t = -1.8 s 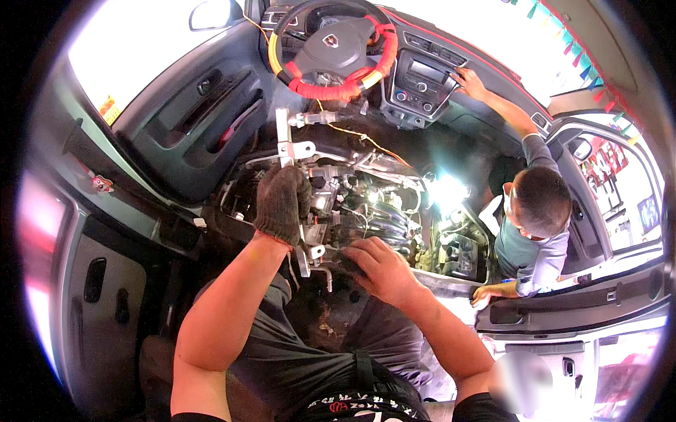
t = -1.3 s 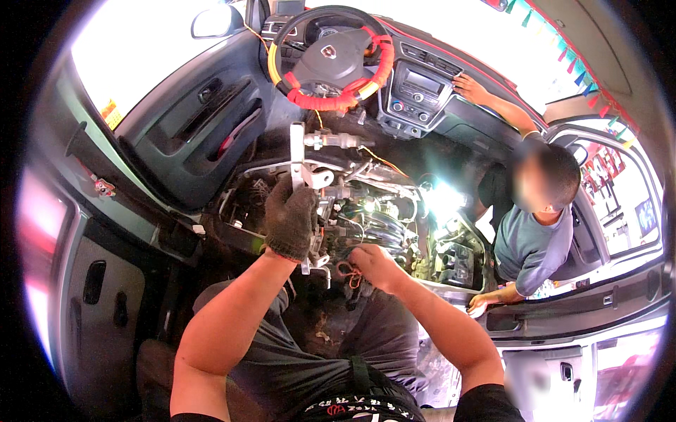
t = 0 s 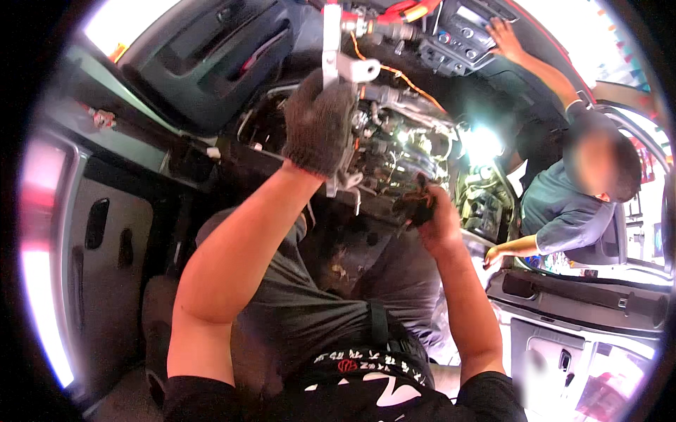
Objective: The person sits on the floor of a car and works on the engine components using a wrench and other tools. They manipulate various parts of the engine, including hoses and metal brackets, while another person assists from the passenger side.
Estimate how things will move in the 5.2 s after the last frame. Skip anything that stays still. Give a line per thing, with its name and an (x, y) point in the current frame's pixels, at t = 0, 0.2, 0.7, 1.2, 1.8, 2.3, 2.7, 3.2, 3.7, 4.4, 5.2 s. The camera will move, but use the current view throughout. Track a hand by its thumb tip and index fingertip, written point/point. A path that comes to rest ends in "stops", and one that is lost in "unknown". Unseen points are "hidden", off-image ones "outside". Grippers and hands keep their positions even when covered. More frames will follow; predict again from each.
metal fuel rail with injectors: (331, 80) (328, 81) (339, 86) (333, 84) (334, 84) (350, 88) (345, 85) (347, 90) (319, 79) (330, 97) (332, 89)
dark work glove with orange trim (rag): (416, 207) (447, 180) (411, 160) (424, 167) (401, 162) (397, 181) (421, 176) (405, 179) (437, 166) (405, 194) (469, 132)
left hand: (341, 80)/(343, 90) (339, 80)/(344, 101) (351, 93)/(360, 106) (344, 89)/(356, 101) (350, 89)/(351, 115) (371, 100)/(372, 100) (358, 95)/(364, 106) (358, 96)/(361, 118) (334, 95)/(336, 111) (347, 106)/(359, 108) (349, 98)/(361, 93)
right hand: (435, 185)/(418, 183) (464, 190)/(453, 164) (404, 173)/(406, 146) (449, 148)/(431, 144) (392, 170)/(400, 150) (402, 164)/(392, 154) (442, 168)/(427, 144) (406, 169)/(402, 149) (466, 157)/(456, 130) (401, 194)/(406, 173) (475, 135)/(482, 109)

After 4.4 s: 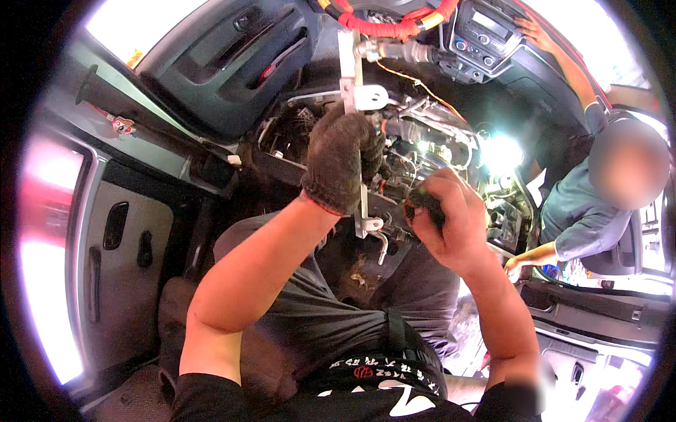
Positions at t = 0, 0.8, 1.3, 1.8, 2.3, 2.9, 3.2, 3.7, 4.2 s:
metal fuel rail with injectors: (350, 108) (352, 99) (367, 107) (363, 103) (371, 100) (348, 204) (353, 196) (306, 95) (309, 94)
dark work glove with orange trim (rag): (425, 206) (488, 143) (435, 149) (448, 145) (432, 137) (438, 131) (452, 146) (410, 226) (412, 226)
left hand: (367, 116)/(379, 119) (368, 109)/(381, 104) (380, 117)/(386, 118) (376, 109)/(383, 114) (389, 128)/(391, 121) (388, 103)/(398, 106) (374, 96)/(387, 99) (320, 93)/(325, 87) (322, 96)/(329, 97)
right hand: (421, 206)/(426, 184) (494, 146)/(501, 120) (440, 129)/(426, 114) (475, 129)/(456, 104) (435, 131)/(427, 114) (438, 124)/(431, 107) (468, 117)/(455, 117) (424, 219)/(415, 214) (419, 223)/(412, 217)

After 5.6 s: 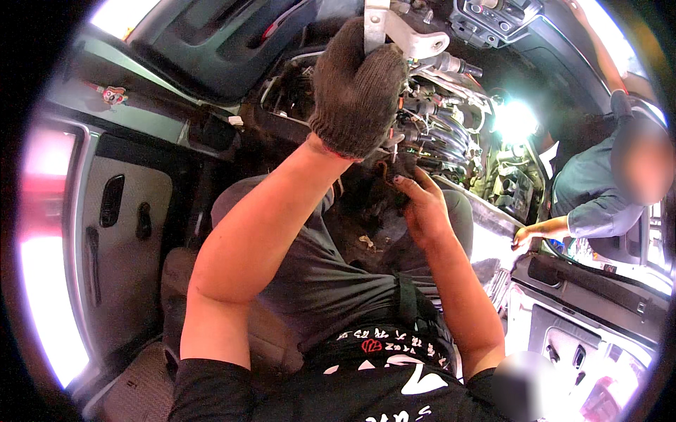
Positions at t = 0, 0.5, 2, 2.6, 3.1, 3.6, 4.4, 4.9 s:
metal fuel rail with injectors: (374, 44) (341, 30) (357, 58) (397, 68) (361, 83) (388, 66) (367, 46) (348, 141)
dark work glove with orange trim (rag): (395, 171) (426, 169) (443, 138) (442, 151) (419, 156) (442, 150) (436, 134) (403, 185)
left hand: (396, 51)/(400, 40) (366, 35)/(373, 26) (364, 68)/(371, 54) (404, 82)/(407, 79) (371, 90)/(375, 83) (401, 77)/(408, 88) (377, 57)/(387, 62) (342, 35)/(346, 42)
right hand: (400, 177)/(397, 164) (424, 176)/(428, 162) (434, 158)/(449, 137) (443, 149)/(442, 133) (412, 164)/(418, 141) (435, 161)/(440, 135) (432, 141)/(436, 117) (415, 179)/(401, 170)

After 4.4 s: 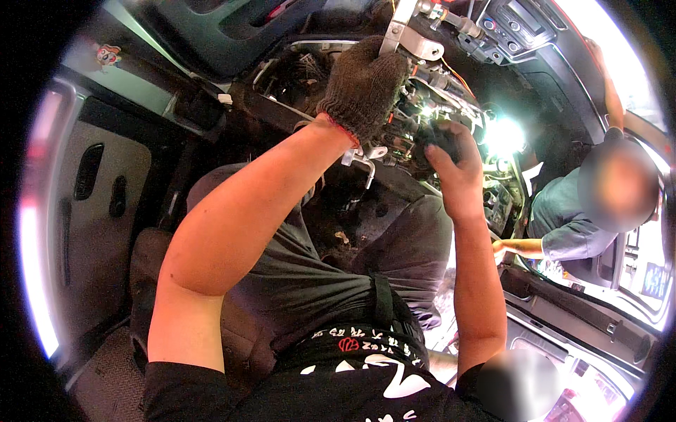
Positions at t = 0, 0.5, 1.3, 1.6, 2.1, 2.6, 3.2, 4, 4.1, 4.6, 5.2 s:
metal fuel rail with injectors: (388, 47) (352, 137) (390, 85) (361, 101) (387, 121) (351, 122) (306, 150) (309, 152) (313, 157) (321, 181) (289, 179)
dark work glove with orange trim (rag): (435, 142) (390, 185) (382, 190) (388, 204) (391, 200) (395, 182) (334, 202) (343, 208) (343, 209) (354, 216) (352, 218)
left hand: (397, 60)/(403, 66) (367, 32)/(369, 40) (399, 95)/(408, 77) (369, 97)/(372, 79) (403, 153)/(411, 129) (372, 158)/(382, 139) (330, 171)/(328, 161) (339, 181)/(349, 160) (347, 184)/(362, 162) (358, 196)/(357, 185) (341, 195)/(350, 174)
right hand: (430, 149)/(437, 126) (402, 181)/(389, 171) (397, 184)/(384, 174) (400, 201)/(395, 189) (407, 192)/(405, 170) (408, 174)/(405, 163) (337, 217)/(348, 207) (350, 203)/(345, 193) (353, 206)/(346, 194) (364, 209)/(354, 194) (361, 208)/(350, 195)

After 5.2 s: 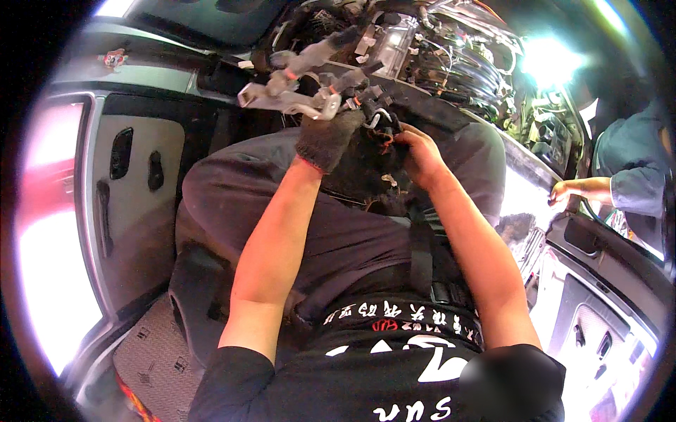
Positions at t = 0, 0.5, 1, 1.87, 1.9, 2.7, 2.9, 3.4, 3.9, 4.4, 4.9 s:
metal fuel rail with injectors: (301, 104) (311, 76) (312, 71) (311, 70) (312, 70) (309, 72) (307, 71) (297, 73) (310, 72) (297, 72) (274, 76)
dark work glove with orange trim (rag): (389, 148) (419, 97) (376, 99) (378, 92) (380, 93) (377, 94) (376, 97) (394, 96) (374, 110) (372, 104) (407, 146)
left hand: (361, 114)/(366, 90) (335, 97)/(336, 79) (335, 91)/(340, 77) (330, 86)/(334, 73) (331, 85)/(334, 72) (329, 87)/(333, 73) (325, 82)/(329, 69) (314, 85)/(321, 74) (330, 94)/(338, 77) (320, 95)/(332, 83) (293, 82)/(305, 83)
right hand: (397, 136)/(383, 124) (429, 90)/(425, 74) (379, 91)/(374, 73) (370, 85)/(374, 71) (369, 85)/(374, 72) (371, 76)/(368, 73) (369, 63)/(364, 69) (385, 86)/(385, 76) (374, 65)/(379, 96) (372, 90)/(382, 76) (392, 157)/(410, 150)

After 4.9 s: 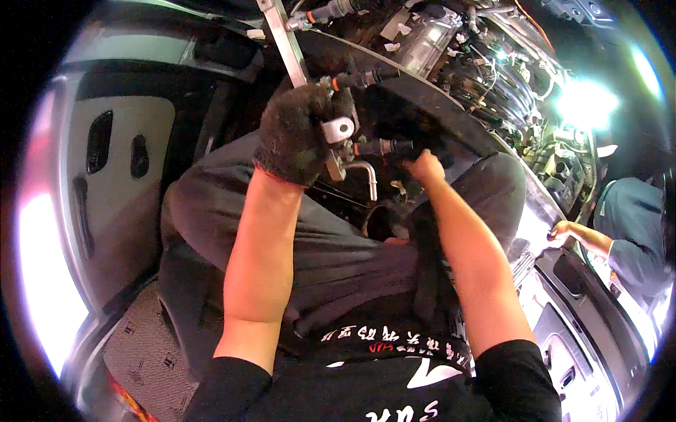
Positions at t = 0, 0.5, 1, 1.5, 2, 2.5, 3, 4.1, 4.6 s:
metal fuel rail with injectors: (298, 74) (321, 77) (341, 73) (327, 68) (315, 62) (302, 67) (311, 61) (300, 64) (319, 65)
dark work glove with orange trim (rag): (423, 153) (433, 129) (414, 133) (429, 127) (400, 120) (404, 115) (397, 125) (407, 120) (419, 41)
left hand: (325, 89)/(340, 90) (344, 97)/(350, 99) (367, 112)/(384, 92) (353, 101)/(369, 84) (347, 97)/(357, 72) (330, 95)/(350, 68) (343, 97)/(354, 69) (328, 100)/(341, 71) (348, 115)/(363, 79)
right hand: (404, 163)/(424, 157) (447, 126)/(449, 125) (427, 109)/(426, 101) (460, 82)/(442, 77) (408, 80)/(402, 70) (403, 98)/(402, 77) (407, 84)/(397, 76) (429, 59)/(416, 60) (412, 41)/(396, 10)

